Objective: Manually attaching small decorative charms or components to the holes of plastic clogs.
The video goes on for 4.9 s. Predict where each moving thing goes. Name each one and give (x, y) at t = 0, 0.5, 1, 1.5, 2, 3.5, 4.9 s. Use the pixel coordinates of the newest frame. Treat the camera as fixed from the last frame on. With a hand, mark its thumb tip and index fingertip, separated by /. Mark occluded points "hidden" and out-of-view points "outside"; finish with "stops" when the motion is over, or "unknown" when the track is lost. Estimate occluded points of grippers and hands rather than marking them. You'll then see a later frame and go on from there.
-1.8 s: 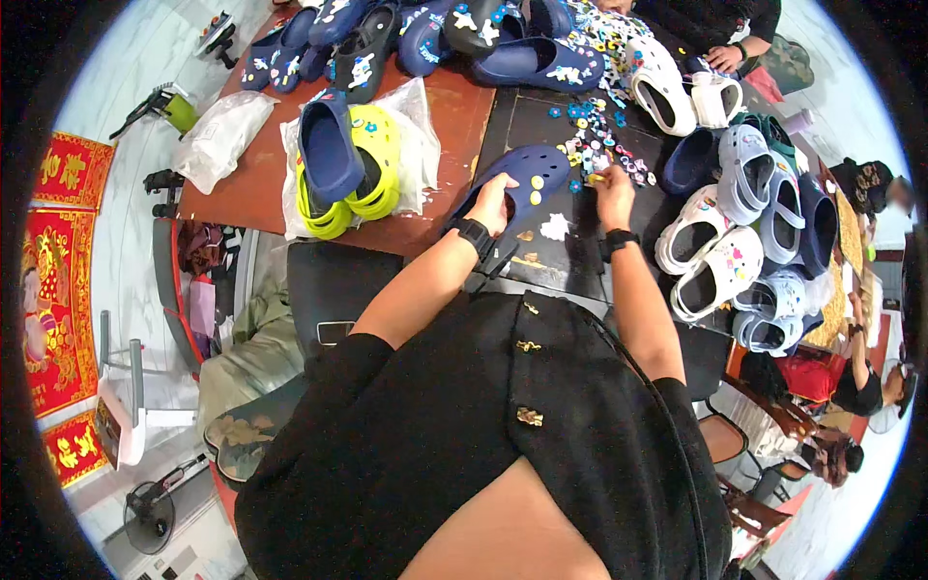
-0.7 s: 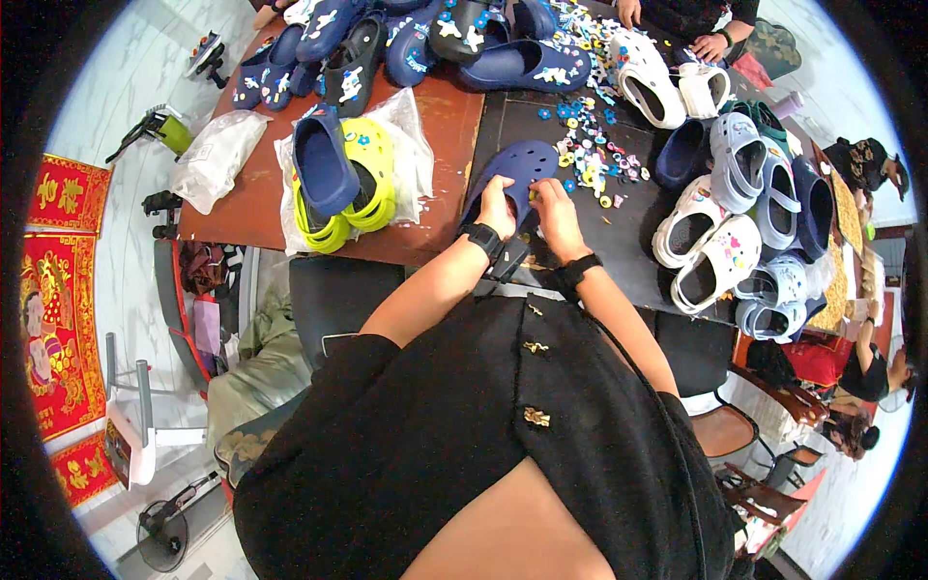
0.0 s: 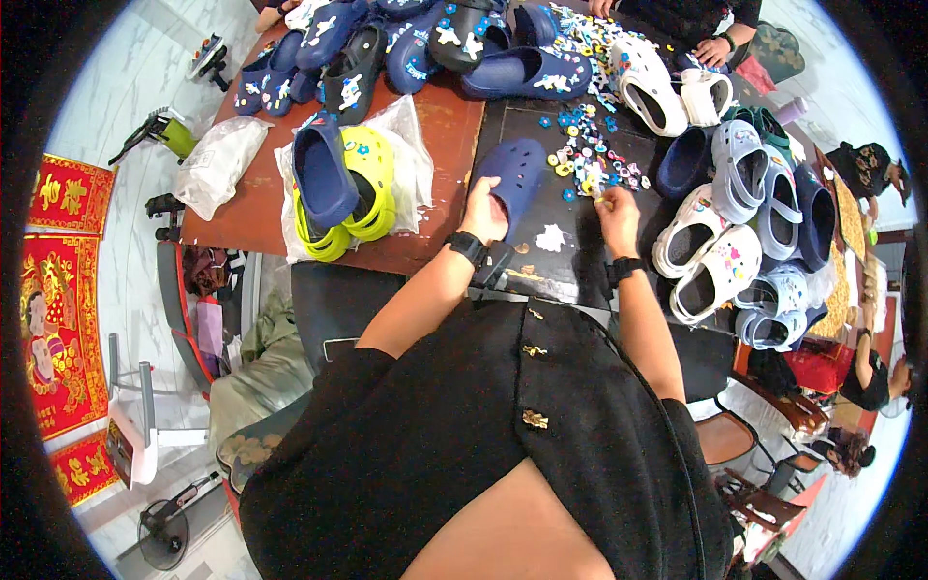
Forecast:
plain navy clog: (510, 180) (500, 192) (500, 205) stops
left hand: (498, 176)/(519, 173) (489, 194)/(499, 189) (409, 272)/(417, 260) (399, 228)/(402, 219) (455, 210)/(461, 172) (491, 217)/(488, 167) (491, 219)/(491, 170)
right hand: (600, 203)/(606, 196) (631, 205)/(632, 192) (624, 212)/(621, 198) (621, 221)/(624, 206) (612, 217)/(613, 215) (629, 189)/(632, 185) (568, 160)/(571, 152)

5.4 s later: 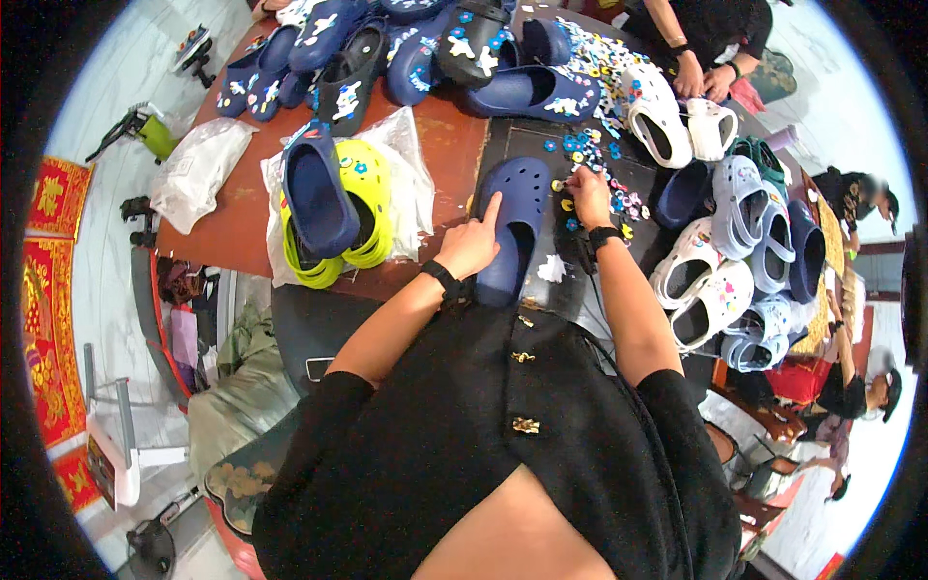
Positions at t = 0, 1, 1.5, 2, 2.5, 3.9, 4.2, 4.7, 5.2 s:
left hand: (492, 246)/(491, 193) (507, 225)/(505, 188) (481, 280)/(478, 243) (427, 384)/(423, 363) (477, 347)/(482, 326) (486, 341)/(499, 322) (500, 346)/(516, 331) (514, 366)/(534, 357) (522, 316)/(541, 311)
right hand: (571, 187)/(574, 182) (535, 160)/(530, 153) (538, 150)/(538, 141) (569, 184)/(572, 165) (633, 406)/(640, 395) (617, 455)/(625, 444) (563, 485)/(572, 478) (496, 497)/(504, 497) (532, 496)/(542, 496)

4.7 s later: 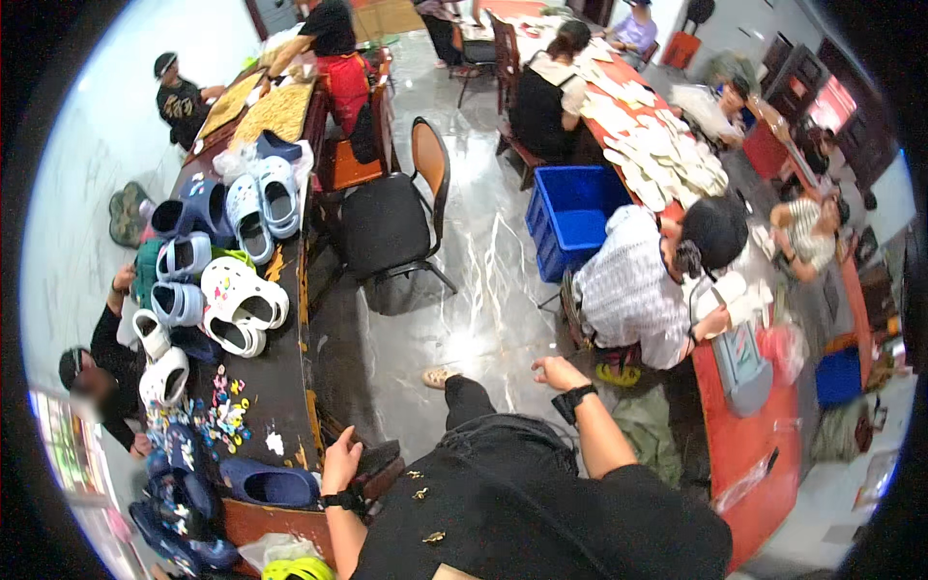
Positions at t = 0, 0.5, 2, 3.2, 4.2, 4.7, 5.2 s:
left hand: (361, 447)/(353, 429) (323, 452)/(316, 436) (304, 456)/(304, 446) (302, 459)/(302, 450) (302, 458)/(302, 452) (355, 472)/(352, 470) (476, 473)/(485, 472)
right hand: (536, 380)/(535, 368) (513, 350)/(511, 336) (486, 351)/(484, 337) (460, 351)/(454, 337) (402, 349)/(393, 338) (347, 313)/(334, 316) (313, 437)/(315, 450)

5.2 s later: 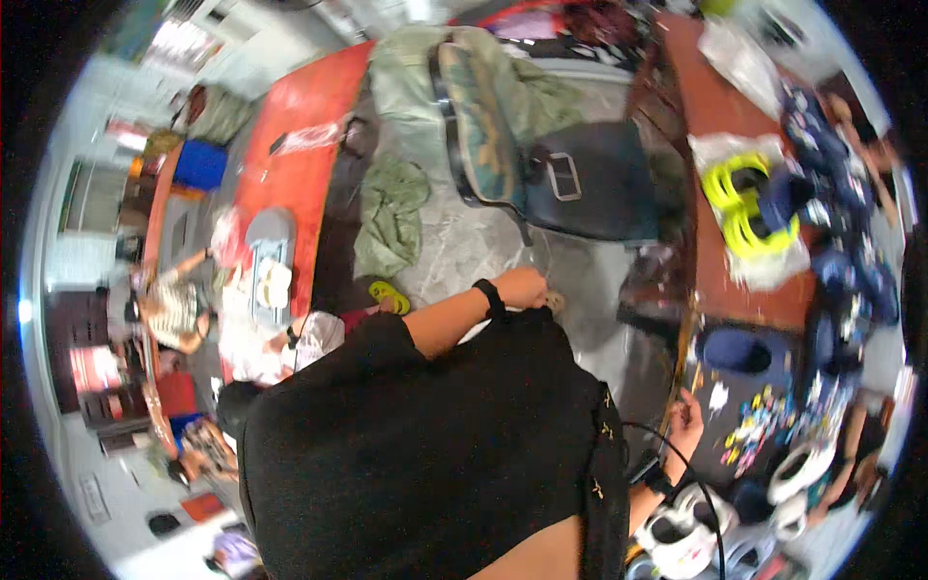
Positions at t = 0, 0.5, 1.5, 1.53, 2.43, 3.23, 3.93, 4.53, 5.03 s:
smartphone with white edge: (564, 175) (564, 175) (564, 175) (564, 175) (564, 175) (568, 170) (750, 125) (752, 135) (749, 134)
black thermos bottle: (534, 167) (534, 167) (534, 167) (534, 167) (534, 167) (535, 149) (733, 52) (759, 77) (748, 74)
left hand: (539, 303)/(531, 298) (511, 276)/(513, 259) (501, 290)/(500, 281) (500, 290)/(499, 280) (556, 194)/(529, 171) (545, 158)/(525, 148) (744, 68)/(728, 48) (765, 93)/(752, 72) (737, 96)/(724, 61)
right hand: (676, 406)/(682, 391) (641, 243)/(637, 228) (498, 269)/(487, 255) (488, 269)/(477, 255) (587, 231)/(599, 218) (563, 184)/(572, 183) (744, 126)/(745, 135) (735, 134)/(743, 143) (731, 133)/(751, 153)

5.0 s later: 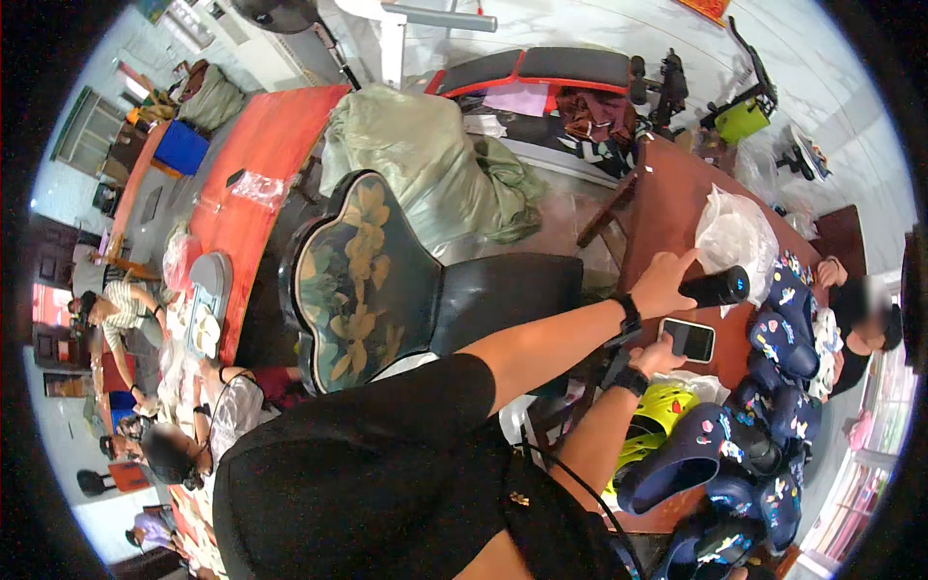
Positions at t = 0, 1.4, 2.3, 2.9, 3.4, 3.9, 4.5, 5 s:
padded chair with floral backrest: (435, 302) (422, 305) (393, 321) (325, 389) (286, 449) (308, 497) (322, 472) (359, 428)
left hand: (689, 306)/(694, 254) (298, 261)/(300, 225) (432, 213)/(444, 240) (364, 280)/(370, 301) (337, 362)/(337, 383) (326, 456)/(340, 460) (343, 455)/(351, 455) (453, 290)/(458, 296)
right hand: (667, 333)/(684, 353) (400, 361)/(405, 350) (362, 433)/(363, 407) (298, 484)/(301, 456) (261, 515)/(269, 496) (284, 564)/(290, 551) outside (360, 537)/(387, 546)

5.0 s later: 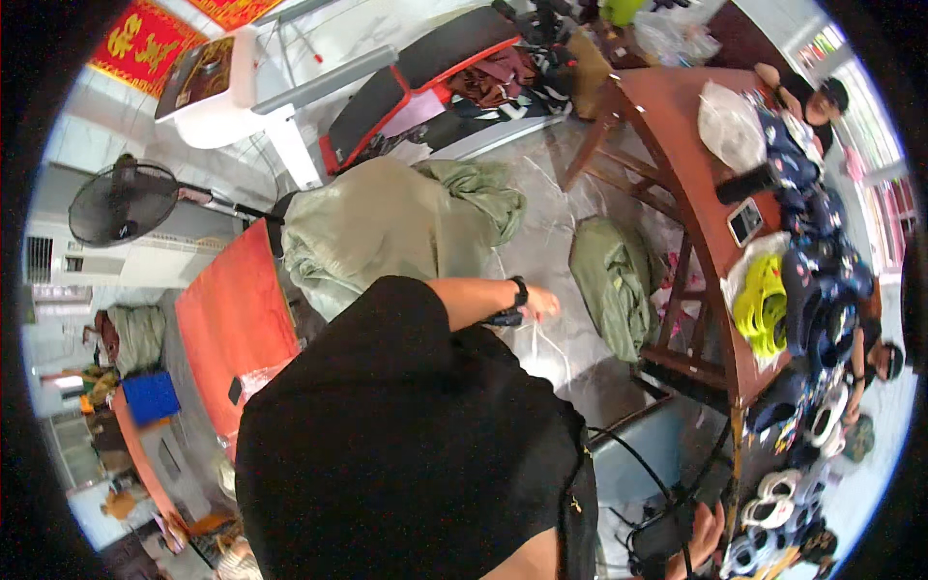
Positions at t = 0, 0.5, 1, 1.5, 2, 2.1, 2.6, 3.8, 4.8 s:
maroon apron: (490, 77) (490, 77) (490, 77) (490, 77) (490, 77) (490, 77) hidden (466, 122) (509, 337)
left hand: (556, 317)/(556, 317) (407, 297)/(409, 296) (436, 336)/(437, 336) (408, 254)/(410, 252) (447, 264)/(445, 268) (460, 258)/(460, 263) (508, 249)/(509, 257) (478, 139)/(445, 130) (564, 354)/(555, 382)
right hand: (708, 515)/(716, 503) (642, 240)/(639, 226) (551, 174)/(544, 166) (524, 133)/(524, 126) (510, 97)/(527, 91) (509, 92)/(529, 89) (505, 99)/(511, 94) (486, 99)/(464, 113) (542, 305)/(537, 343)

